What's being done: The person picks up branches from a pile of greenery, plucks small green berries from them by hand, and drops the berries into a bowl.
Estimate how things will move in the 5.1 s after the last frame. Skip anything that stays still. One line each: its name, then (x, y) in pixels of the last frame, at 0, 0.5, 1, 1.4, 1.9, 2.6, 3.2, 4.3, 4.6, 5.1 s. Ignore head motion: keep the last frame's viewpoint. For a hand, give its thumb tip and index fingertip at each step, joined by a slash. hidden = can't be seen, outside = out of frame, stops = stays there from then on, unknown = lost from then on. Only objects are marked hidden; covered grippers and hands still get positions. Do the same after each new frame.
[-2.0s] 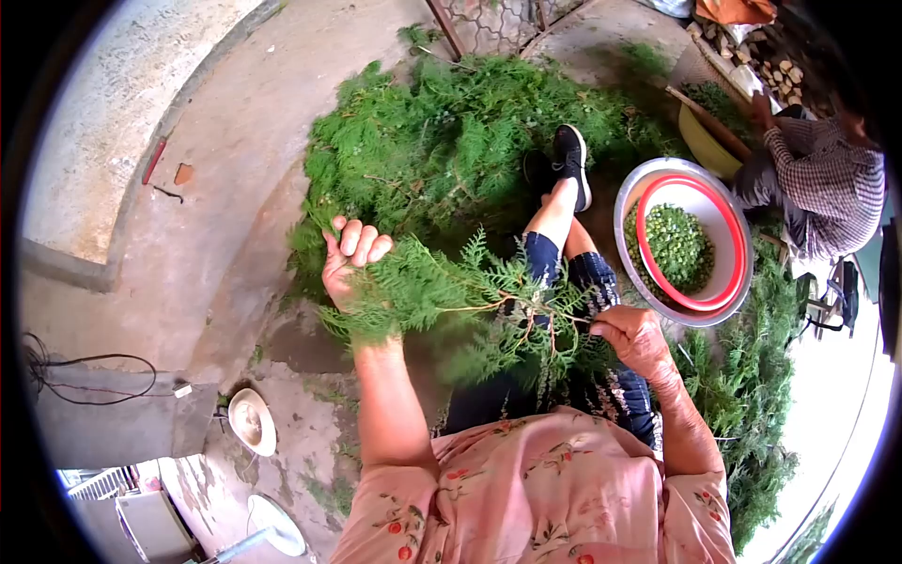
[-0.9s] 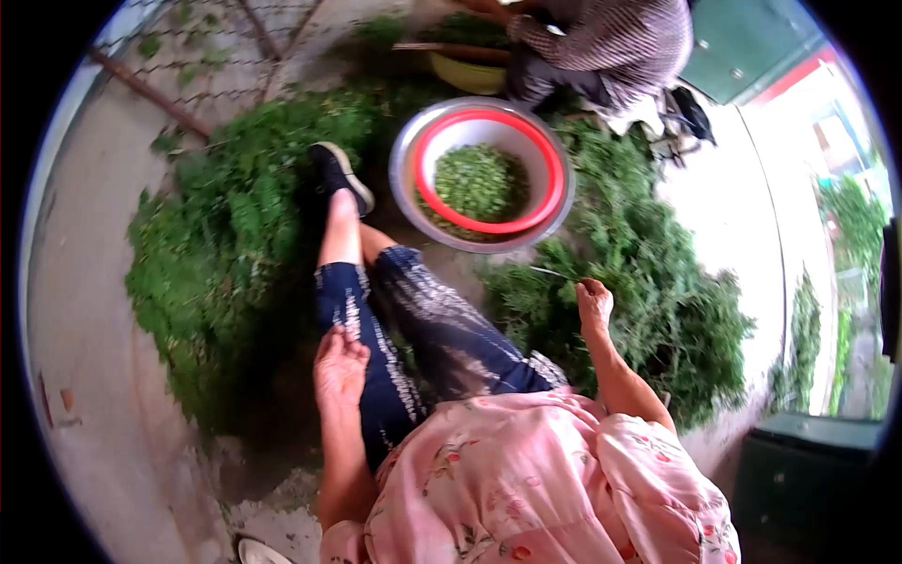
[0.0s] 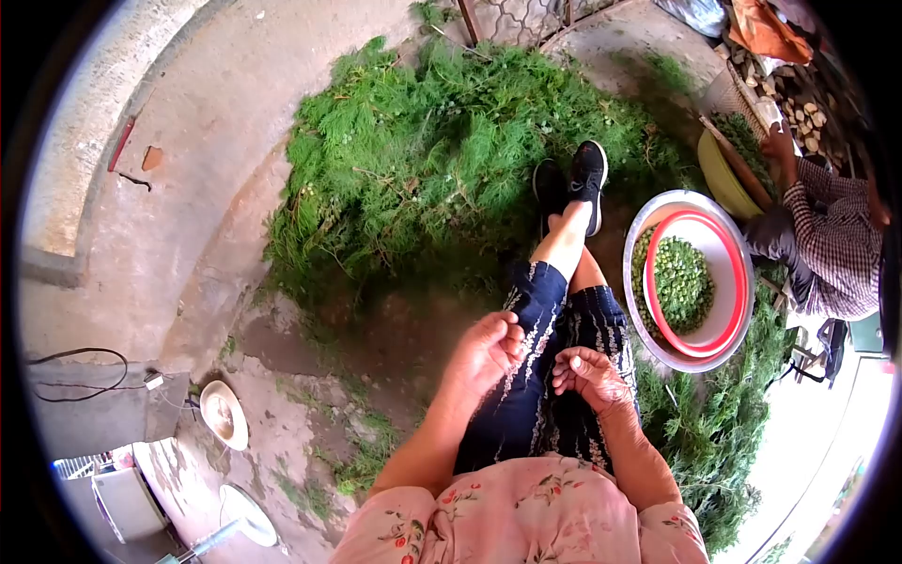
green cypress branch: hidden hidden hidden hidden hidden hidden (436, 283) (461, 246) (567, 298) (621, 349)
small green berry: hidden hidden hidden hidden hidden hidden hidden (430, 206) (552, 242) (627, 296)
left hand: (502, 323)/(512, 319) (445, 257)/(443, 251) (439, 243)/(434, 237) (434, 271)/(433, 265) (444, 284)/(444, 280) (400, 284)/(396, 269) (439, 315)/(436, 317) (454, 325)/(458, 319) (527, 392)/(534, 384) (571, 430)/(576, 428)
right hand: (576, 358)/(560, 358) (572, 345)/(556, 342) (559, 338)/(547, 335) (557, 333)/(542, 335) (555, 332)/(540, 334) (556, 330)/(540, 333) (551, 330)/(537, 332) (551, 330)/(542, 325) (617, 320)/(625, 296) (635, 359)/(649, 339)

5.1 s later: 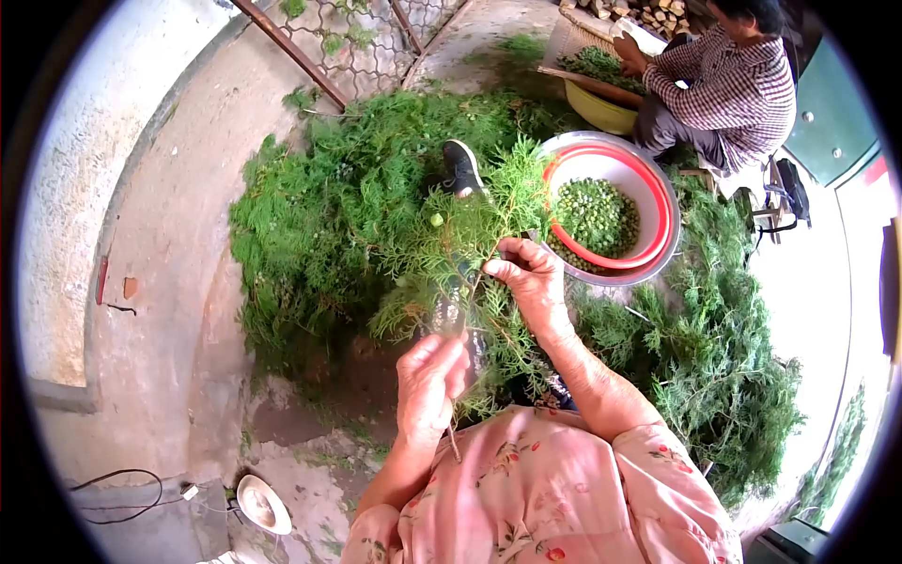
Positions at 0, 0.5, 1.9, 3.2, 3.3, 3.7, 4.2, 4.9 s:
green cypress branch: (462, 261) (450, 262) (462, 262) (432, 309) (440, 312) (455, 305) (442, 303) (435, 299)
small green berry: (437, 220) (431, 217) (440, 226) (411, 285) (420, 285) hidden hidden hidden
left hand: (455, 342)/(461, 341) (457, 344)/(461, 346) (465, 343)/(473, 347) (418, 331)/(430, 345) (423, 334)/(436, 348) (426, 334)/(436, 349) (389, 330)/(397, 331) (397, 329)/(359, 317)
right hand: (486, 266)/(493, 246) (504, 271)/(500, 271) (490, 297)/(486, 294) (449, 293)/(444, 280) (425, 295)/(425, 270) (474, 239)/(465, 247) (623, 189)/(612, 189) (471, 286)/(475, 270)

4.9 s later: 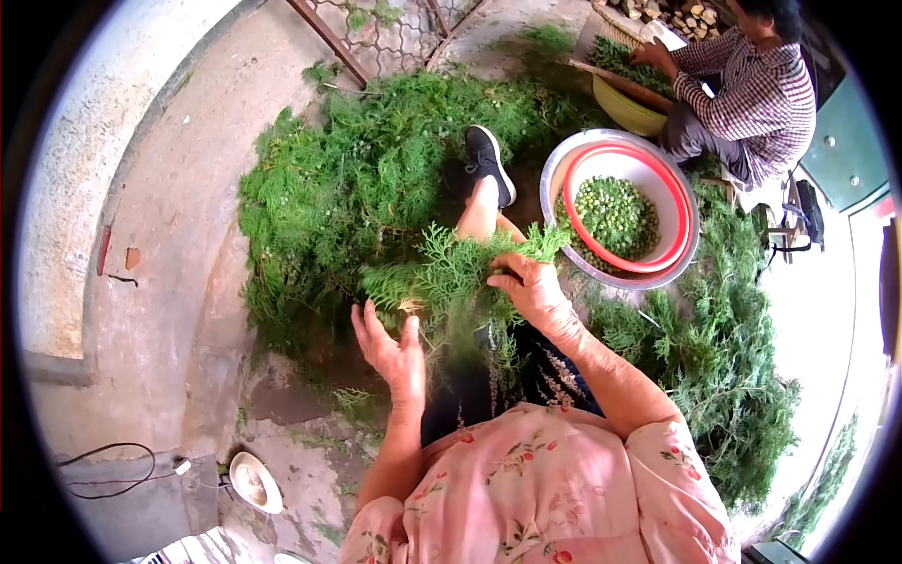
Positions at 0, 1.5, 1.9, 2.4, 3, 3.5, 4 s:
green cypress branch: (454, 289) (463, 294) (464, 303) (482, 307) (473, 299) (473, 306) (470, 299)
left hand: (411, 317)/(372, 302) (436, 314)/(428, 338) (440, 322)/(432, 344) (477, 345)/(461, 345) (456, 341)/(453, 336) (464, 341)/(454, 338) (445, 349)/(441, 333)
right hand: (493, 278)/(498, 262) (508, 308)/(510, 298) (524, 277)/(517, 253) (516, 271)/(517, 255) (634, 201)/(648, 179) (524, 280)/(512, 261) (584, 190)/(577, 191)

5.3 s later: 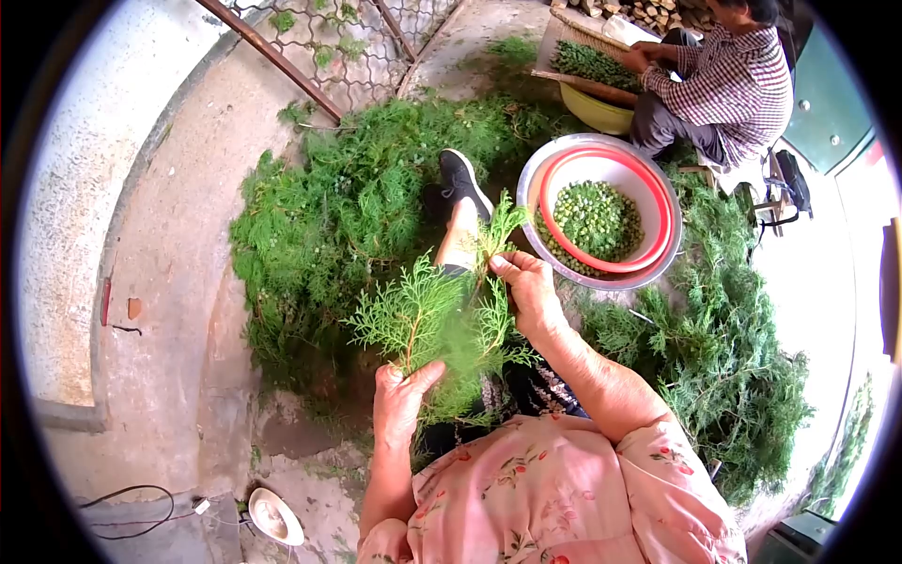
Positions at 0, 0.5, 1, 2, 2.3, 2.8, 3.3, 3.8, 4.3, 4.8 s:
green cypress branch: (444, 321) (424, 296) (417, 287) (302, 245) (316, 245) (305, 273) (321, 272) (400, 230) (372, 265) (405, 273)
left hand: (441, 368)/(435, 352) (400, 353)/(399, 349) (410, 326)/(414, 322) (296, 278)/(300, 261) (316, 276)/(319, 264) (292, 286)/(302, 279) (376, 275)/(368, 274) (378, 312)/(357, 290) (375, 275)/(366, 262) (316, 290)/(300, 278)
right hand: (493, 246)/(488, 252) (619, 202)/(617, 199) (468, 314)/(442, 295) (463, 311)/(457, 294) (432, 311)/(426, 290) (576, 204)/(593, 175) (419, 326)/(397, 283) (463, 288)/(457, 274) (470, 316)/(473, 314) (508, 321)/(512, 321)

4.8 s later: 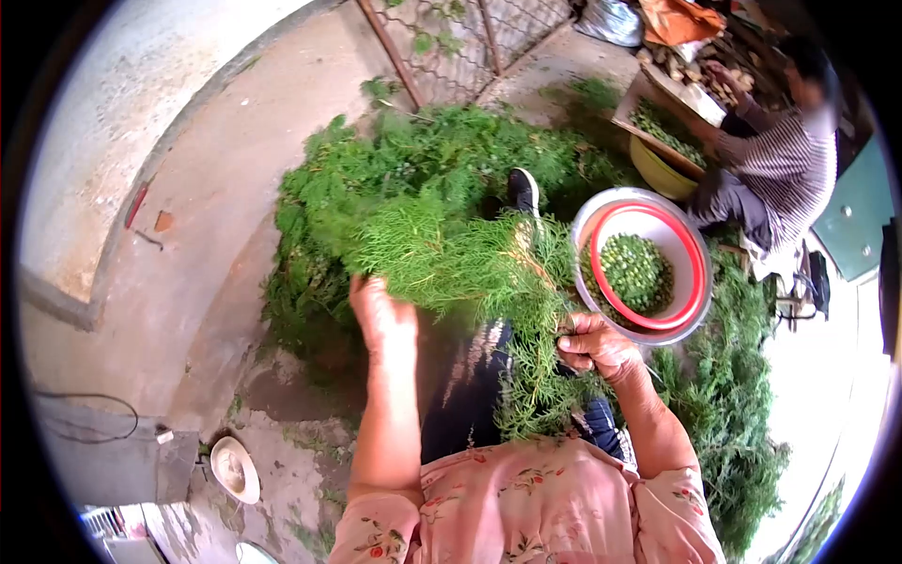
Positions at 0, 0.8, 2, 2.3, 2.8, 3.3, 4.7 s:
green cypress branch: (479, 271) (728, 335) hidden hidden hidden hidden hidden
left hand: (383, 261)/(368, 244) (507, 351)/(513, 345) (505, 360)/(512, 352) (512, 377)/(519, 366) (481, 409)/(489, 397) (461, 407)/(466, 398) (384, 263)/(387, 260)
right hand: (560, 341)/(563, 341) (716, 364)/(720, 361) (539, 355)/(529, 354) (537, 361)/(527, 357) (521, 366)/(513, 361) (512, 373)/(507, 369) (478, 350)/(480, 341)

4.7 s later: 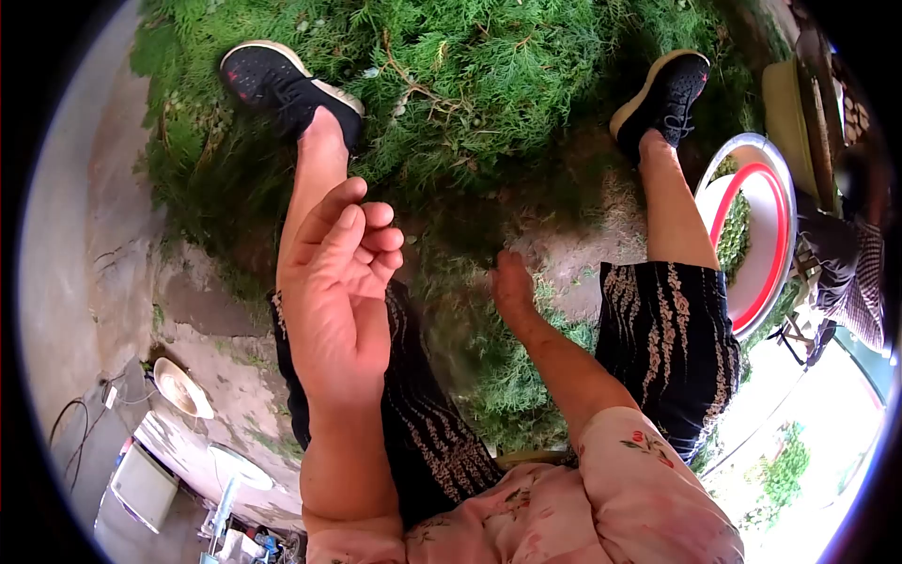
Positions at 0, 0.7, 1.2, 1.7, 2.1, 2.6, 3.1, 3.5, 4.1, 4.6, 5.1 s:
left hand: (346, 208)/(355, 184) (373, 202)/(383, 179) (384, 199)/(395, 179) (384, 197)/(398, 177) (382, 197)/(391, 178) (346, 206)/(349, 185) (341, 191)/(349, 173) (353, 197)/(361, 179) (365, 192)/(373, 175) stops
right hand: (493, 272)/(499, 257) (499, 307)/(504, 309) (520, 235)/(526, 228) (539, 212)/(542, 201) (565, 198)/(571, 189) (724, 196)/(732, 180) (465, 250)/(455, 233) (503, 306)/(490, 293) (482, 245)/(480, 228) (499, 214)/(497, 209) (485, 206)/(487, 191)

